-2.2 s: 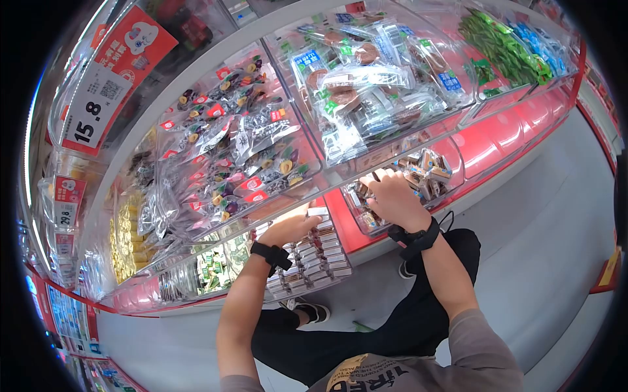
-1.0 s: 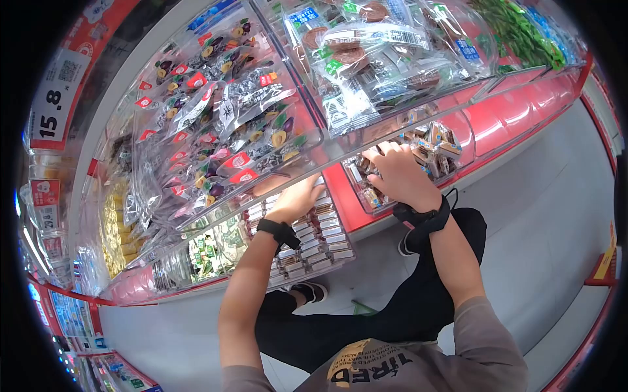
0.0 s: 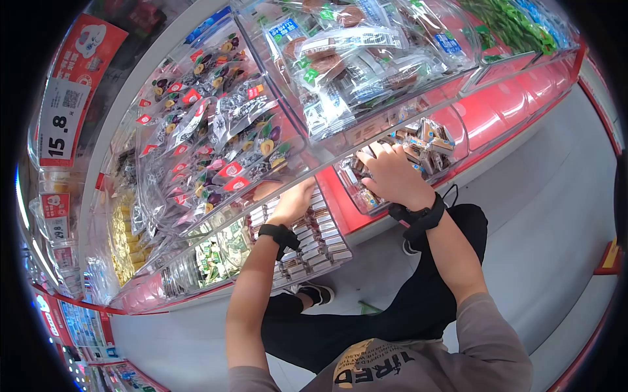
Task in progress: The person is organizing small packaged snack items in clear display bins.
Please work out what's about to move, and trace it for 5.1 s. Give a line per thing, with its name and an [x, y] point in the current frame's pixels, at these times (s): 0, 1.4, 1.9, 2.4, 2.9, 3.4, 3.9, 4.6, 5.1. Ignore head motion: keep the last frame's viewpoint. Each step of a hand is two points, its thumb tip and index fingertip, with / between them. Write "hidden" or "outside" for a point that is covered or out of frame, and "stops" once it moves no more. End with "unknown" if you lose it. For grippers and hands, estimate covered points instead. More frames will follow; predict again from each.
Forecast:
left hand: [311, 190]/[318, 183] [322, 215]/[315, 195] [320, 210]/[318, 194] [311, 193]/[307, 183] [305, 174]/[304, 182] [308, 177]/[303, 174] [311, 179]/[305, 171] [312, 178]/[311, 169] [310, 181]/[308, 176]
right hand: [368, 179]/[367, 161] [318, 212]/[313, 204] [315, 206]/[317, 203] [313, 199]/[307, 192] [367, 148]/[364, 140] [377, 142]/[374, 135] [376, 144]/[373, 136] [384, 161]/[380, 155] [383, 163]/[381, 157]

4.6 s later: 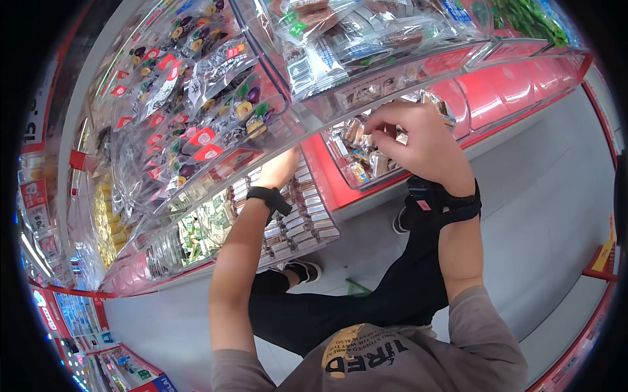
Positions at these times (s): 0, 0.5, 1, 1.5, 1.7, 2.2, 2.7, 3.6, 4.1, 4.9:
small wrapped brown snack bar: hidden hidden hidden hidden hidden [325, 162] [290, 172] [284, 180] hidden hidden
left hand: [299, 149]/[299, 139] [297, 152]/[295, 147] [294, 152]/[292, 148] [299, 159]/[296, 149] [298, 160]/[296, 150] [299, 173]/[294, 146] [291, 172]/[292, 153] [288, 194]/[289, 184] [296, 165]/[293, 165] [299, 145]/[295, 139]
right hand: [380, 130]/[375, 124] [377, 135]/[376, 128] [361, 149]/[362, 149] [361, 140]/[362, 142] [360, 142]/[362, 144] [347, 161]/[352, 158] [295, 179]/[293, 172] [325, 154]/[326, 148] [325, 155]/[327, 150] [321, 157]/[323, 153]

